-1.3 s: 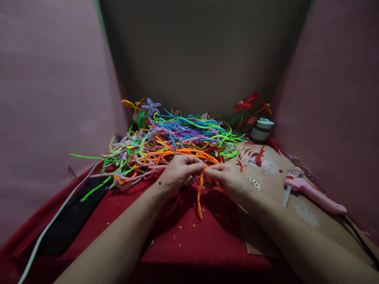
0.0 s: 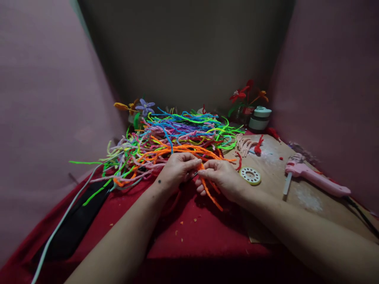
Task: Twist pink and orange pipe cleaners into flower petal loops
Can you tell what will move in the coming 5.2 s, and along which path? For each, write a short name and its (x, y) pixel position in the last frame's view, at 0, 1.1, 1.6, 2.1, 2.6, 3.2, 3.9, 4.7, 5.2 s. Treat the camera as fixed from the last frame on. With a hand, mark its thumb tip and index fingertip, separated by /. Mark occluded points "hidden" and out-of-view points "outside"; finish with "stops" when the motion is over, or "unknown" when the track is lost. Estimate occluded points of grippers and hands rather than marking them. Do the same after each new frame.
orange pipe cleaner petal: (203, 170) (202, 170) (203, 168) (202, 169) (202, 173) (203, 179) (216, 157) (212, 159) (212, 158)
left hand: (203, 160)/(199, 168) (202, 162)/(198, 168) (203, 159)/(198, 167) (205, 161)/(202, 165) (206, 166)/(201, 172) (210, 167)/(201, 169) (209, 173)/(218, 172) (197, 153)/(203, 151) (213, 168)/(209, 166)
right hand: (199, 172)/(201, 172) (201, 174)/(202, 171) (199, 175)/(200, 177) (199, 177)/(200, 179) (200, 180)/(199, 181) (199, 179)/(197, 179) (213, 156)/(217, 154) (210, 169)/(210, 165) (211, 167)/(210, 161)

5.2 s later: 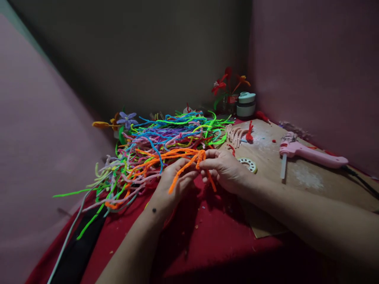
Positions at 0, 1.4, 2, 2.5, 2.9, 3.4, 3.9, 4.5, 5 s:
orange pipe cleaner petal: (200, 159) (200, 163) (201, 164) (200, 170) (201, 168) (199, 163) stops
left hand: (203, 170)/(199, 168) (200, 169)/(195, 162) (192, 165)/(197, 166) (191, 172)/(194, 174) (195, 178)/(202, 178) (194, 166)/(191, 169) (203, 171)/(193, 177) (206, 176)/(202, 173) (206, 183)/(203, 181)
right hand: (200, 169)/(199, 163) (198, 160)/(201, 163) (197, 164)/(202, 165) (199, 170)/(203, 170) (200, 171)/(203, 170) (197, 162)/(201, 164) (196, 166)/(201, 166) (197, 160)/(202, 161) (198, 158)/(202, 161)

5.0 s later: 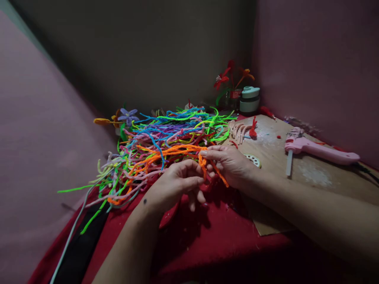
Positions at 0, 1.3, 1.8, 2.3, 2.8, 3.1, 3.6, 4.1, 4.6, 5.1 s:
orange pipe cleaner petal: (203, 160) (193, 156) (192, 156) (195, 156) (200, 157) (199, 159) (198, 164) (199, 162) (200, 164) (197, 162)
left hand: (208, 180)/(205, 178) (196, 163)/(192, 168) (194, 162)/(194, 167) (198, 164)/(198, 167) (199, 159)/(196, 158) (195, 162)/(192, 166) (188, 164)/(181, 167) (196, 161)/(195, 159) (205, 171)/(197, 179) (202, 169)/(198, 180)
right hand: (200, 154)/(204, 157) (202, 148)/(205, 148) (198, 155)/(202, 159) (196, 159)/(200, 161) (198, 152)/(200, 160) (197, 153)/(197, 159) (197, 156)/(199, 161) (196, 156)/(201, 164) (198, 154)/(204, 162) (199, 158)/(202, 160)

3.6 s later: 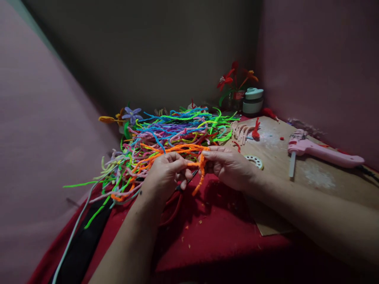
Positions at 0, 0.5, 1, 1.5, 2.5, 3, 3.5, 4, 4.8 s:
orange pipe cleaner petal: (201, 163) (202, 161) (203, 163) (201, 161) (195, 166) (198, 170) (197, 172) (197, 167) (197, 163)
left hand: (191, 163)/(184, 165) (199, 160)/(198, 158) (208, 170)/(200, 178) (205, 168)/(201, 179) (197, 160)/(195, 165) (193, 167)/(196, 172) (193, 168)/(197, 173) (198, 161)/(196, 168) (201, 165)/(198, 172)
right hand: (201, 155)/(202, 160) (200, 155)/(204, 163) (201, 153)/(207, 161) (203, 156)/(206, 159) (195, 173)/(201, 180) (196, 176)/(201, 183) (196, 177)/(201, 183) (195, 170)/(197, 176) (203, 168)/(200, 172)

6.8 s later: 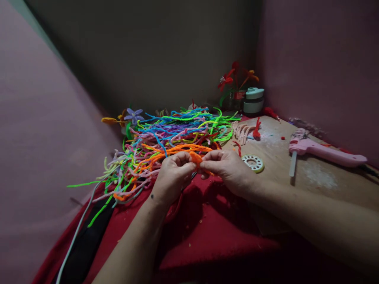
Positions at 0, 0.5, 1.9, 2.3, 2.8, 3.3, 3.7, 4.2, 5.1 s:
orange pipe cleaner petal: (197, 161) (198, 159) (195, 178) (195, 181) (196, 164) (197, 168) (195, 172) (195, 165) (192, 147)
left hand: (199, 167)/(196, 167) (200, 165)/(197, 163) (196, 168)/(193, 173) (197, 168)/(193, 174) (198, 162)/(198, 169) (195, 157)/(197, 166) (197, 161)/(196, 164) (196, 156)/(195, 163) (194, 153)/(192, 161)
right hand: (201, 167)/(203, 169) (197, 166)/(199, 168) (196, 175)/(197, 181) (197, 178)/(199, 181) (193, 169)/(200, 179) (192, 173)/(200, 181) (192, 176)/(196, 181) (191, 171)/(201, 182) (190, 154)/(194, 158)

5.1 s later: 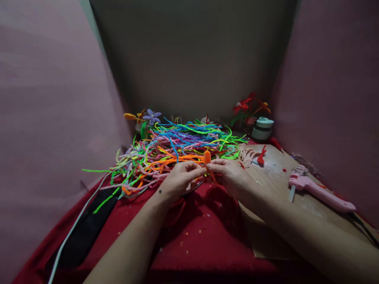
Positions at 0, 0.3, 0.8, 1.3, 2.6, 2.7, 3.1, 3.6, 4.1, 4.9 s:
orange pipe cleaner petal: (207, 161) (210, 164) (214, 163) (222, 159) (220, 164) (220, 163) (219, 162) (212, 168) (210, 173) (205, 177)
left hand: (208, 167)/(204, 174) (204, 176)/(207, 181) (209, 172)/(210, 178) (225, 175)/(219, 181) (222, 176)/(217, 180) (222, 177)/(217, 180) (207, 170)/(204, 170) (204, 165)/(203, 169) (209, 172)/(205, 178) (209, 169)/(207, 173)
right hand: (205, 167)/(206, 171) (210, 168)/(215, 175) (214, 167)/(216, 171) (216, 163)/(220, 166) (213, 166)/(218, 170) (213, 166)/(218, 171) (214, 164)/(214, 166) (210, 173)/(213, 180) (209, 179)/(213, 185) (207, 183)/(208, 187)

